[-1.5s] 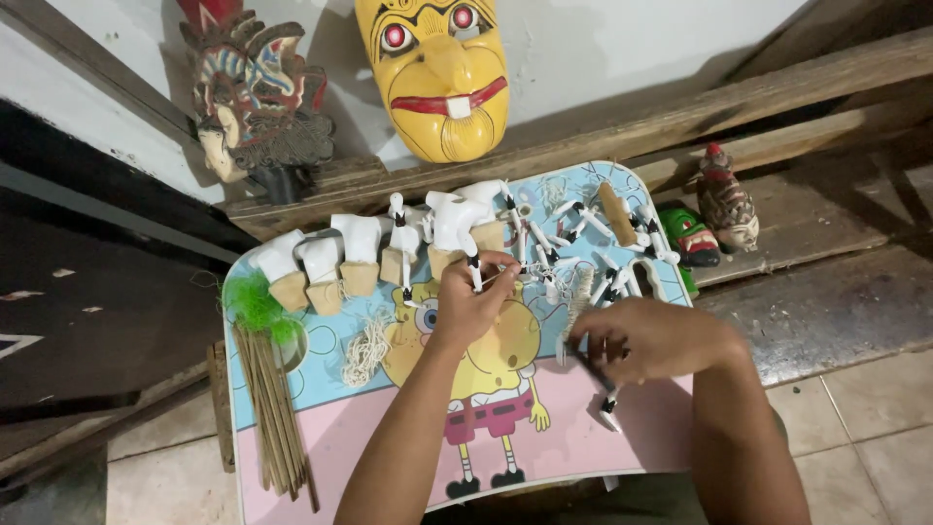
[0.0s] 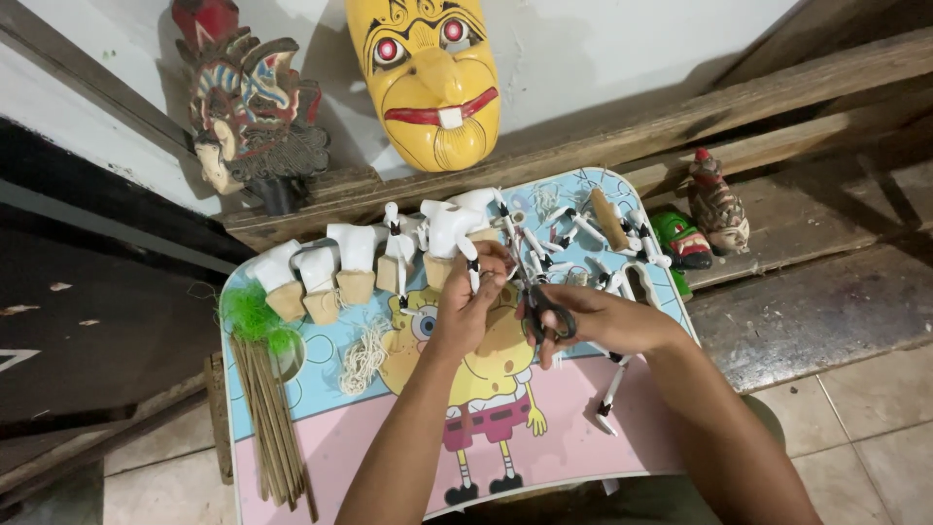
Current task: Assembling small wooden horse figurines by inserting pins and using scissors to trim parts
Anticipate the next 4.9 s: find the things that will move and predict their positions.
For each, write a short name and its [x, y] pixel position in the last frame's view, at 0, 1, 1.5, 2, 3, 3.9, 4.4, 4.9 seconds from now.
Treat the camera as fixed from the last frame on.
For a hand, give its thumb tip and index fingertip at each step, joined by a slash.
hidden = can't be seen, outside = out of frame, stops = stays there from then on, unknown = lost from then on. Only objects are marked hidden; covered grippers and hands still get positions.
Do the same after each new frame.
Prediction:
black-handled scissors: [535, 302] [532, 298] [530, 289] [535, 277] [533, 401] stops
white and black jointed figurine limb: [474, 270] [479, 272] [480, 273] [478, 273] [474, 280] [496, 288] [520, 294] [527, 318]
left hand: [501, 272]/[504, 275] [512, 278]/[508, 281] [511, 278]/[511, 283] [504, 280]/[503, 281] [500, 273]/[505, 274] [522, 295]/[517, 278] [532, 301]/[506, 250] [530, 291]/[525, 300]
right hand: [540, 313]/[518, 326] [538, 303]/[518, 312] [536, 294]/[521, 309] [536, 293]/[529, 302] [562, 418]/[563, 404] [542, 273]/[537, 265] [548, 276]/[546, 270] [541, 280]/[538, 273]

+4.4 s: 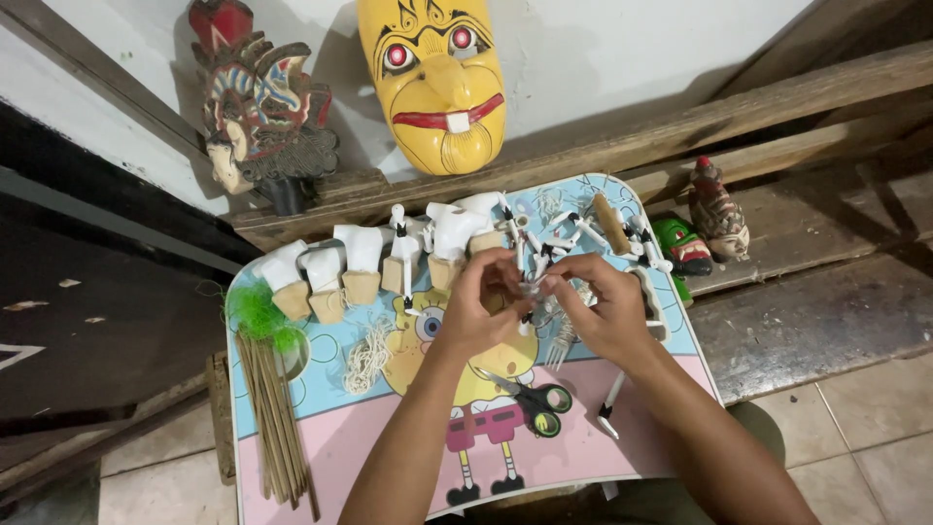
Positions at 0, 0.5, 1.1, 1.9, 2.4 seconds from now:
white and black jointed figurine limb: [523, 296] [531, 320] [526, 311] [527, 293] [526, 310]
left hand: [535, 303]/[510, 252] [534, 293]/[528, 302] [527, 287]/[522, 282] stops
right hand: [551, 279]/[550, 273] [545, 282]/[542, 275] [528, 306]/[528, 305] [538, 298]/[536, 296] [539, 289]/[532, 278]

